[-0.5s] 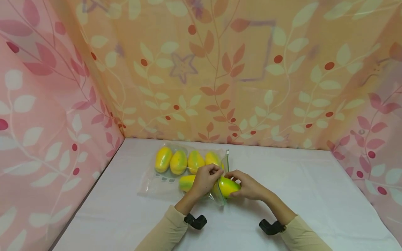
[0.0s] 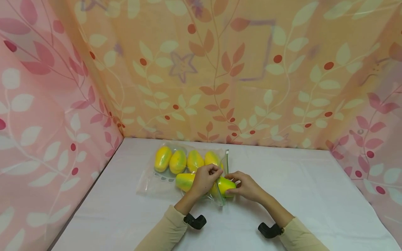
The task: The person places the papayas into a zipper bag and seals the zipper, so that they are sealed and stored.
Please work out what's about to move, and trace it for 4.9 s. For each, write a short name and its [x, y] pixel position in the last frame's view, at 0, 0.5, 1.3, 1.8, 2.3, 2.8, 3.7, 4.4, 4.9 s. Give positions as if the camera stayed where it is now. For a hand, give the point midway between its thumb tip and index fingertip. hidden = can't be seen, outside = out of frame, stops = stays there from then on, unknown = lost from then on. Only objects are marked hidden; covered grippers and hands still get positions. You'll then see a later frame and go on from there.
yellow-green papaya: [224, 187] [223, 186] [214, 186] [203, 184] stops
yellow-green papaya: [190, 183] [189, 183] [181, 183] [175, 183] stops
right hand: [224, 186] [227, 187] [225, 185] [221, 187] [227, 183] [229, 175] [231, 156] [226, 155] [226, 153]

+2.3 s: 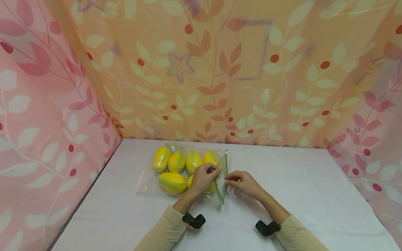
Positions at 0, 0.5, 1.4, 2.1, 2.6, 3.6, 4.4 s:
left hand: [220, 172] [220, 172] [220, 173] [221, 174] [222, 174] [221, 146] [217, 138]
right hand: [225, 183] [228, 174] [230, 156] [224, 154] stops

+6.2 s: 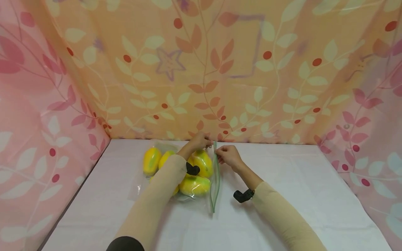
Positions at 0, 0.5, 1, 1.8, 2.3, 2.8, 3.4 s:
clear zipper bag with green seal: [177, 176] [179, 174] [181, 173] [188, 172] [189, 173] stops
left hand: [211, 145] [210, 139] [212, 137] [217, 136] [219, 138] [219, 140] [215, 142]
right hand: [214, 153] [216, 174] [223, 210] [227, 206] [228, 208] [229, 209] [233, 201]

